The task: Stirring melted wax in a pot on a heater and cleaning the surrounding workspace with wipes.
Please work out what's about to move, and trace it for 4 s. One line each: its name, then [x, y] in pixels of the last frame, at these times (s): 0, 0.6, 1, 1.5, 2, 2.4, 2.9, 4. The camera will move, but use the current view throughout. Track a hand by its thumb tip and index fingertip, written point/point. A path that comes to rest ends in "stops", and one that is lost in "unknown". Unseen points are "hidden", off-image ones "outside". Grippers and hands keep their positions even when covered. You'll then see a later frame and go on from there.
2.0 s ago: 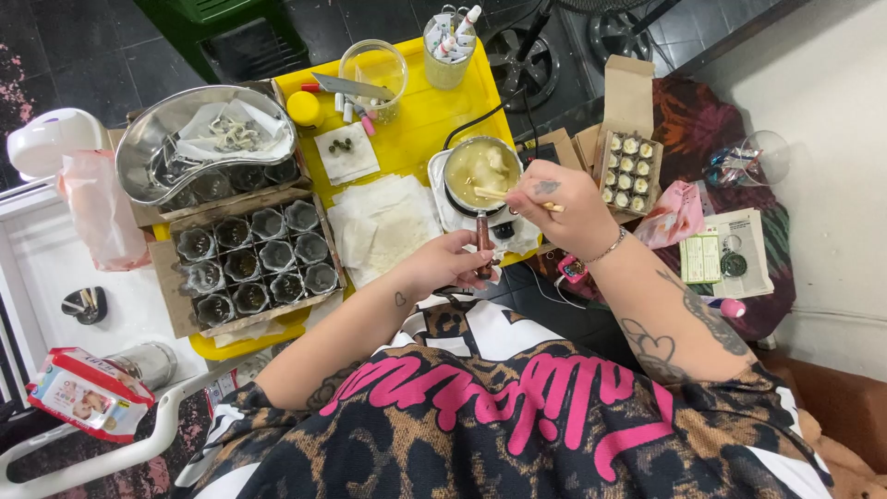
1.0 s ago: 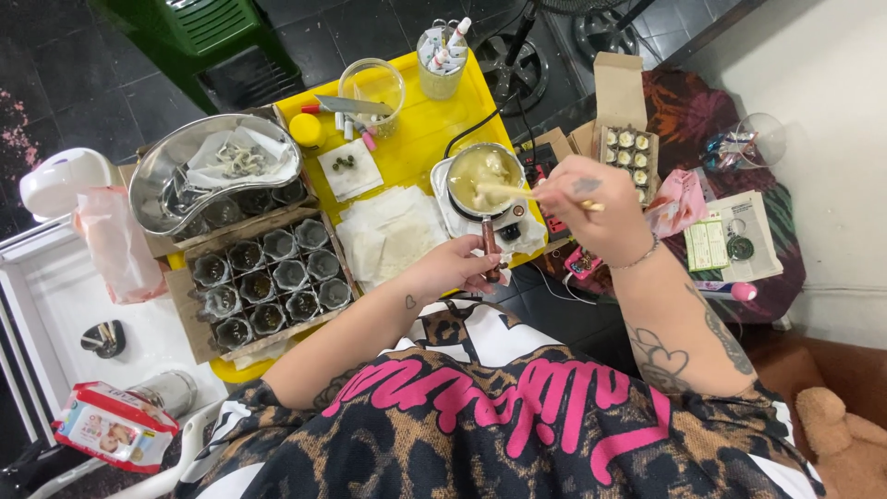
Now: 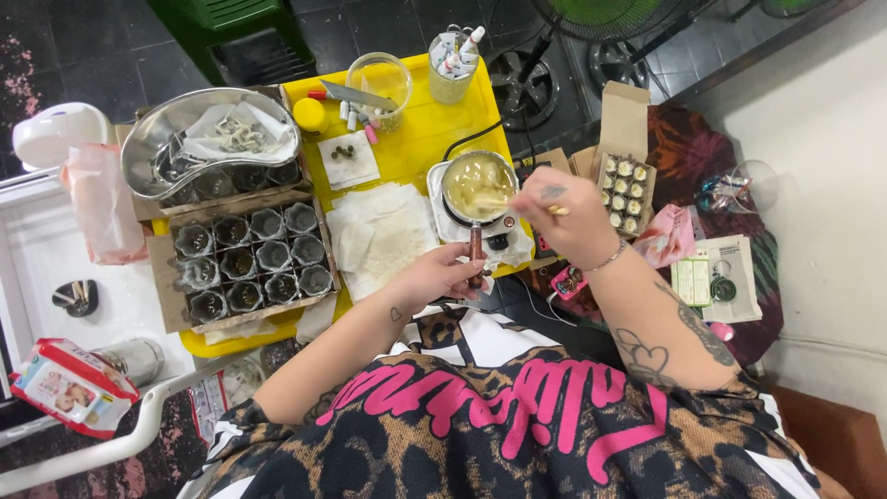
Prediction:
pair of wooden chopsticks: [518, 205] [524, 188] [512, 208] [526, 188] [525, 184] [506, 156] [501, 188] [502, 186]
right hand: [513, 201]/[520, 206] [524, 178]/[524, 186] [506, 209]/[510, 208] [521, 182]/[524, 186] [530, 172]/[532, 187] [506, 119]/[511, 148] [483, 176]/[497, 193] [486, 176]/[503, 189]

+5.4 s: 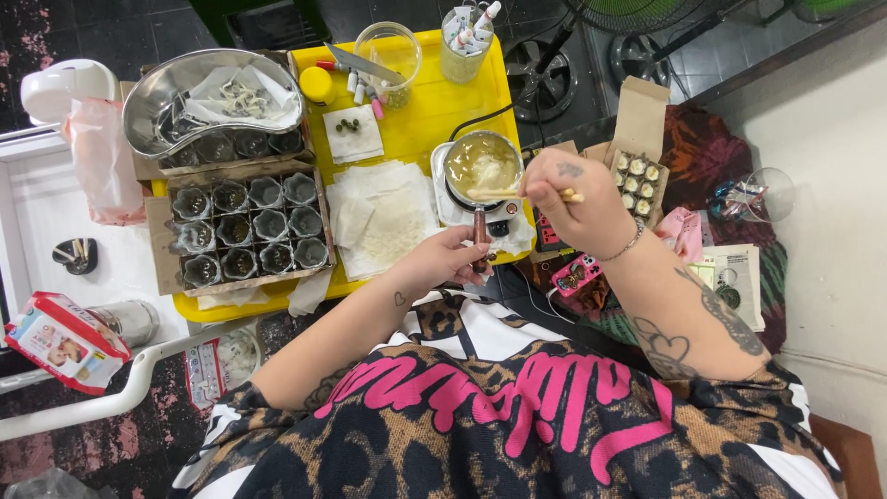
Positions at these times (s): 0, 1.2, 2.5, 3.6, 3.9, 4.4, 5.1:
pair of wooden chopsticks: [525, 195] [548, 180] [545, 165] [607, 204] [578, 214] [556, 251] [591, 203]
right hand: [529, 185]/[535, 197] [545, 172]/[560, 185] [574, 161]/[561, 175] [650, 206]/[645, 192] [600, 242]/[591, 220] [575, 298]/[561, 283] [642, 196]/[638, 173]

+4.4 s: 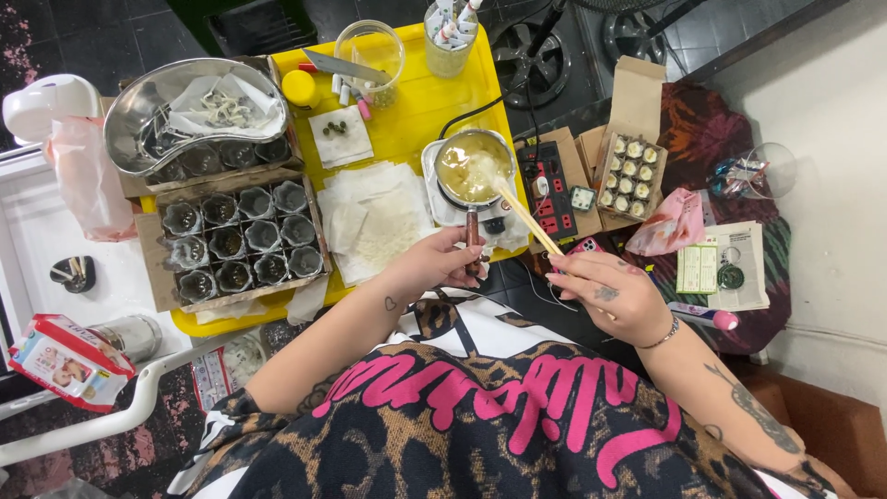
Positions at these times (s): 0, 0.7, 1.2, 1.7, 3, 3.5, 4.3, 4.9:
pair of wooden chopsticks: [549, 244] [582, 193] [537, 222] [524, 241] [588, 183] [593, 166] [611, 195] [581, 177]
right hand: [570, 291]/[555, 276] [632, 184]/[628, 161] [562, 218]/[555, 208] [538, 246]/[532, 241] [620, 168]/[623, 148] [660, 136]/[629, 149] [691, 180]/[678, 175] [638, 155]/[645, 134]

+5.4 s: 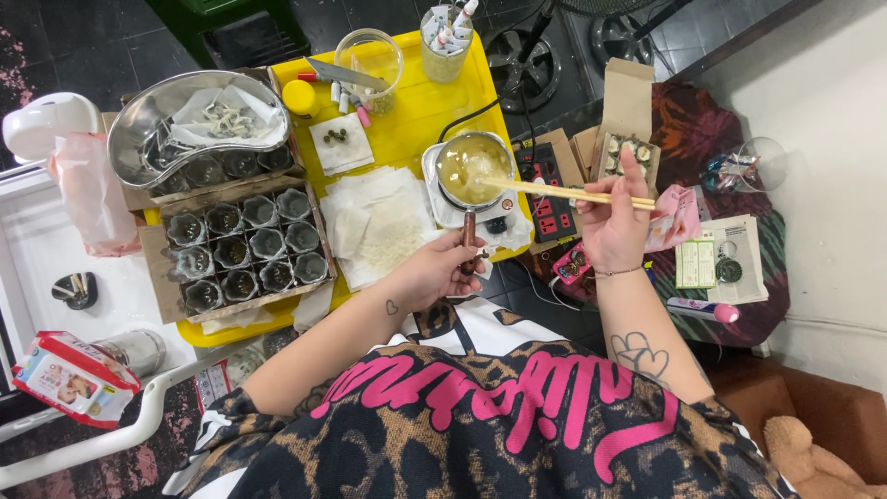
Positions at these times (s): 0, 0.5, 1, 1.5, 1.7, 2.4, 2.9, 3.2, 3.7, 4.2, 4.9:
pair of wooden chopsticks: [567, 191] [605, 195] [546, 232] [573, 257] [588, 233] [607, 236] [574, 240] [561, 249] [579, 254] [547, 265] [564, 248]
right hand: [623, 181]/[624, 152] [664, 186]/[669, 164] [559, 273]/[540, 264] [585, 286]/[574, 274] [625, 251]/[609, 235] [657, 243]/[649, 226] [609, 243]/[593, 230] [585, 255]/[569, 242] [594, 261]/[581, 249] [561, 283]/[541, 272] [572, 270]/[562, 262]

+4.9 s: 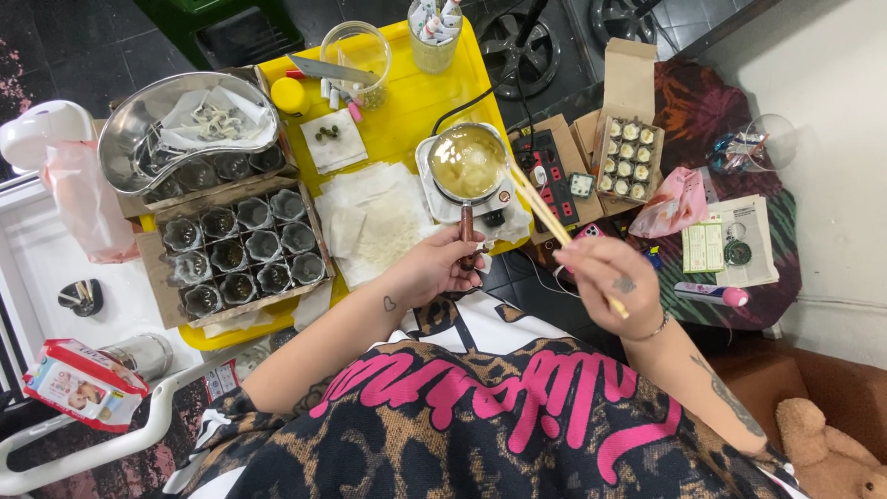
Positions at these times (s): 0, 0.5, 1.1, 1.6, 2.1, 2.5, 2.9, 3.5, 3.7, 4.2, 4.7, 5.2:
pair of wooden chopsticks: [565, 238] [563, 212] [542, 231] [530, 184] [520, 194] [515, 175] [532, 166] [552, 177] [539, 171] [538, 177] [520, 192] [541, 181]
right hand: [574, 260]/[564, 253] [571, 246]/[564, 232] [546, 250]/[530, 234] [538, 189]/[521, 164] [509, 193]/[480, 163] [511, 168]/[491, 140] [523, 165]/[504, 142] [565, 162]/[549, 142] [546, 166]/[530, 144] [543, 169]/[527, 147] [513, 203]/[493, 183] [541, 188]/[524, 162]

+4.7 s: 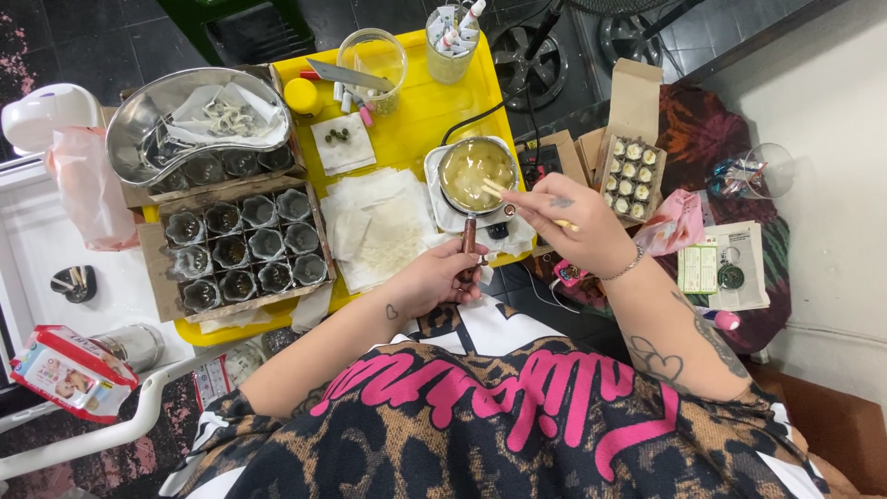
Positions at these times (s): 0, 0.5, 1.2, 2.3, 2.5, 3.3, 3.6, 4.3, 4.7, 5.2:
pair of wooden chopsticks: [529, 205] [551, 196] [552, 199] [547, 203] [546, 199] [549, 192] [548, 194] [588, 186] [578, 192] [598, 190]
right hand: [523, 216]/[504, 195] [550, 202]/[536, 176] [554, 205]/[536, 182] [547, 200]/[528, 178] [541, 196]/[522, 173] [544, 188]/[526, 169] [544, 189]/[527, 168] [606, 177]/[589, 161] [591, 180]/[577, 162] [624, 178]/[617, 156]

